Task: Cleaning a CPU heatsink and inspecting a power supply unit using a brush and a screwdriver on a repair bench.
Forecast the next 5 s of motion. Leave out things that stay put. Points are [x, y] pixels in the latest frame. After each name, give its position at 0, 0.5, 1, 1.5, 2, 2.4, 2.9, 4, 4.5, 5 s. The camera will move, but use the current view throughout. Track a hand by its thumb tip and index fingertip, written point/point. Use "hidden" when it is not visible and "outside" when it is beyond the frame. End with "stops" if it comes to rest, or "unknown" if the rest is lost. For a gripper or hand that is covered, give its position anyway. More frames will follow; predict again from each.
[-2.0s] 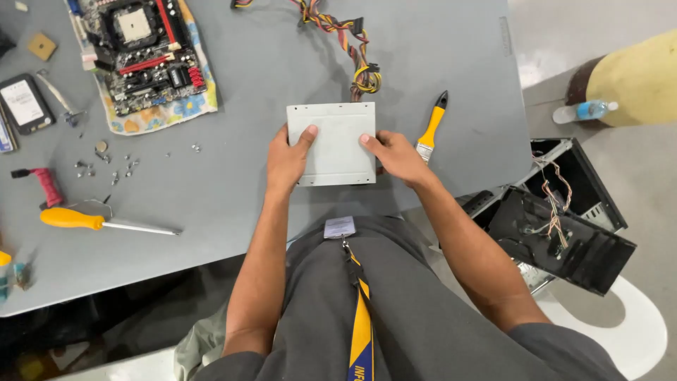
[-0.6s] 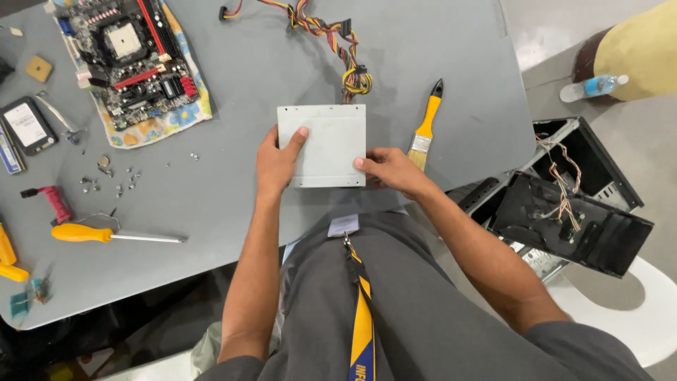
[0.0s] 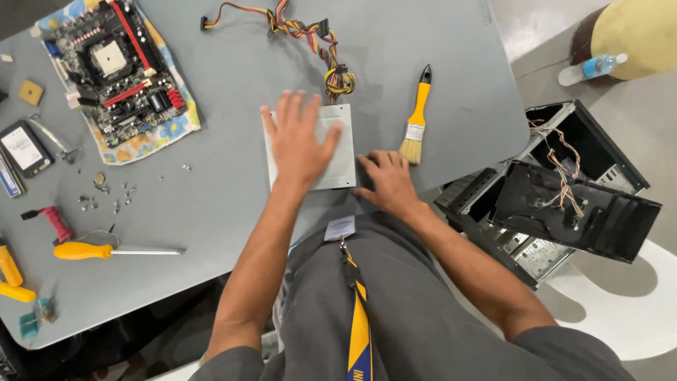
grey power supply unit with cables: [312, 148] [302, 152] [275, 158] [275, 159] [280, 157] [318, 145] [331, 143] [340, 135] stops
left hand: [339, 124]/[318, 99] [305, 134]/[298, 100] [263, 131]/[253, 111] [284, 132]/[266, 112] [289, 133]/[258, 99] [286, 134]/[258, 112] [292, 132]/[280, 128] [280, 119]/[273, 110] [265, 143]/[260, 141] [193, 193]/[159, 178]
right hand: [358, 192]/[360, 159] [336, 197]/[342, 157] [310, 202]/[308, 164] [308, 205]/[304, 142] [312, 203]/[306, 137] [347, 138]/[366, 119] [342, 131]/[362, 120] [384, 82]/[367, 87] [415, 79]/[413, 85] [433, 98]/[441, 97]

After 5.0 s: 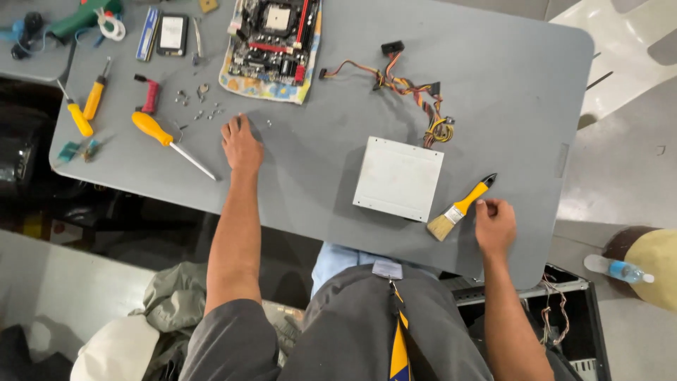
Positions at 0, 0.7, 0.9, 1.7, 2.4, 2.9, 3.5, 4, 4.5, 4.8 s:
large yellow-handled screwdriver: [168, 140] [167, 140] [180, 137] [494, 201] [491, 217] [491, 216] [490, 217] [488, 214] [559, 213] outside
small silver screws: [268, 123] [268, 123] [268, 123] [268, 123] [277, 126] [262, 135] [261, 137] [280, 137] [382, 150] [465, 201]
left hand: [255, 144]/[241, 117] [197, 159]/[185, 165] [205, 165]/[203, 167] [278, 138]/[270, 126] [270, 134]/[276, 137] [256, 128]/[263, 132] [254, 129]/[262, 131] [280, 137]/[281, 134] [375, 150]/[387, 156] [470, 206]/[466, 201]
right hand: [481, 201]/[487, 205] [485, 200]/[486, 204] [486, 200]/[487, 205] [478, 192]/[476, 190] [477, 213]/[478, 213] [477, 213]/[478, 212] [475, 213]/[476, 212] [474, 211]/[475, 212] [551, 204]/[523, 198] outside/[632, 221]

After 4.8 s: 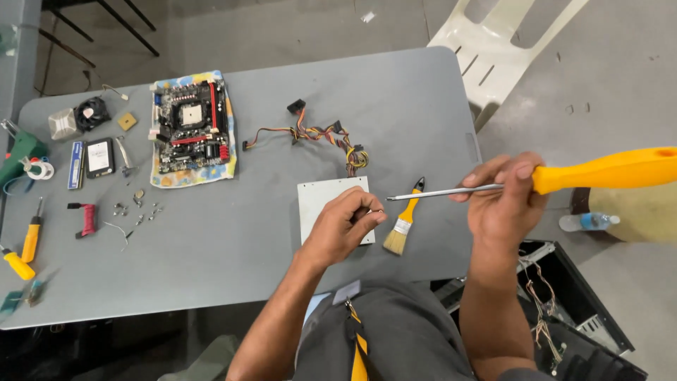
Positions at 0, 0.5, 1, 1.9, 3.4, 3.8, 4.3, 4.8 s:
large yellow-handled screwdriver: [540, 180] [535, 203] [528, 202] [388, 151] [406, 139] [432, 134] [439, 145] [388, 186]
small silver screws: [378, 211] [383, 224] [379, 225] [359, 183] hidden hidden hidden hidden
left hand: [383, 214]/[379, 211] [385, 229]/[375, 226] [383, 230]/[380, 222] [356, 187]/[349, 183] [342, 163]/[338, 172] [342, 157]/[342, 172] [335, 168]/[344, 200] [343, 171]/[334, 181]
right hand: [532, 166]/[507, 178] [503, 187]/[495, 202] [435, 208]/[428, 215] [356, 156]/[368, 171] [367, 146]/[374, 163] [397, 138]/[389, 158] [399, 140]/[388, 157] [365, 195]/[368, 192]

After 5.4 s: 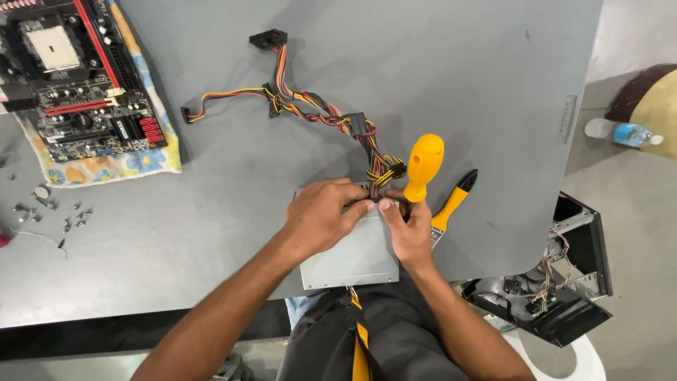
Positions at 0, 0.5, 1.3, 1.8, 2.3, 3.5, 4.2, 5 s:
large yellow-handled screwdriver: [416, 192] [419, 176] [451, 226] [364, 350] [373, 320] [377, 307] [391, 299] [394, 290]
left hand: [368, 202]/[369, 199] [382, 210]/[366, 199] [326, 207]/[348, 186] [327, 237]/[328, 227] [299, 262]/[301, 250] [349, 299]/[341, 307] [346, 299]/[353, 298] [364, 293]/[369, 295]
right hand: [386, 201]/[387, 193] [407, 192]/[392, 182] [433, 237]/[424, 233] [363, 360]/[356, 351] [365, 337]/[345, 324] [369, 319]/[357, 306] [381, 312]/[365, 306] [383, 300]/[382, 313]

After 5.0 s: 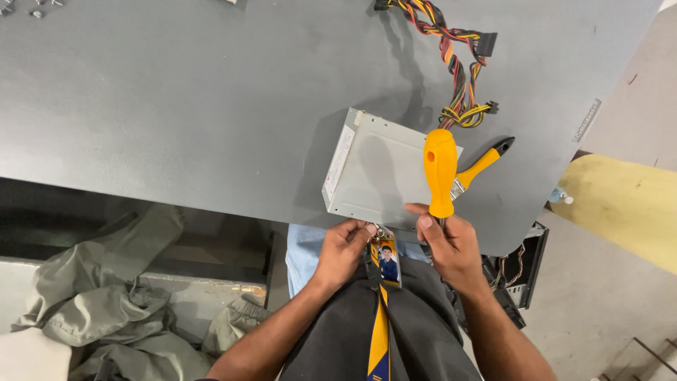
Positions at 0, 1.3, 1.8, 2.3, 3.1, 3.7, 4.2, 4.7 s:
large yellow-handled screwdriver: [441, 207] [369, 239] [379, 237] [406, 212] [645, 331] [637, 334] [655, 316] [594, 173]
small silver screws: hidden hidden hidden hidden [423, 267] [430, 257] [441, 231] [449, 142]
left hand: [376, 226]/[379, 231] [369, 226]/[369, 238] [367, 222]/[370, 231] [355, 233]/[360, 234] [410, 268]/[420, 249] [423, 263]/[437, 243] [425, 222]/[442, 211] [438, 143]/[444, 139]
right hand: [428, 216]/[414, 234] [372, 243]/[374, 240] [379, 238]/[380, 231] [396, 224]/[400, 233] [598, 326]/[575, 296] [593, 325]/[567, 300] [616, 307]/[582, 276] [559, 174]/[541, 156]

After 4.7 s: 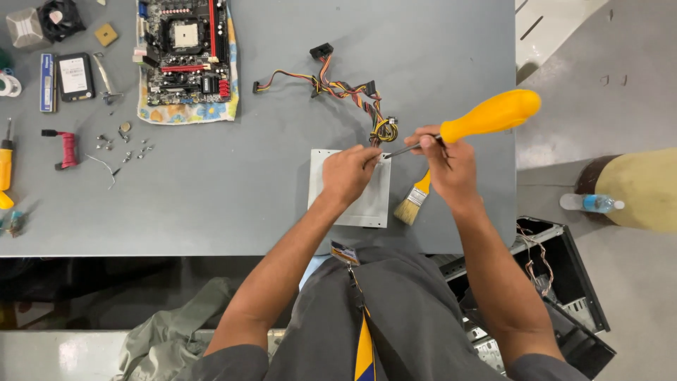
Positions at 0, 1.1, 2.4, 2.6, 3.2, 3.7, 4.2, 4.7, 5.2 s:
grey power supply unit with cables: [350, 187] [350, 187] [350, 187] [350, 187] [350, 187] [350, 187] [350, 191] [363, 155] [364, 154]
large yellow-handled screwdriver: [451, 131] [404, 132] [410, 137] [406, 135] [407, 133] [403, 136] [430, 131] [473, 149] [510, 165]
left hand: [375, 158]/[380, 155] [373, 158]/[380, 155] [390, 158]/[395, 152] [388, 151]/[389, 151] [390, 155]/[398, 153] [392, 158]/[394, 154] [356, 166]/[355, 156] [360, 146]/[362, 132] [367, 158]/[374, 169]
right hand: [425, 139]/[416, 134] [386, 133]/[407, 154] [390, 142]/[403, 155] [388, 142]/[421, 158] [391, 142]/[400, 146] [390, 142]/[416, 162] [399, 136]/[409, 148] [438, 155]/[433, 155] [463, 165]/[456, 166]

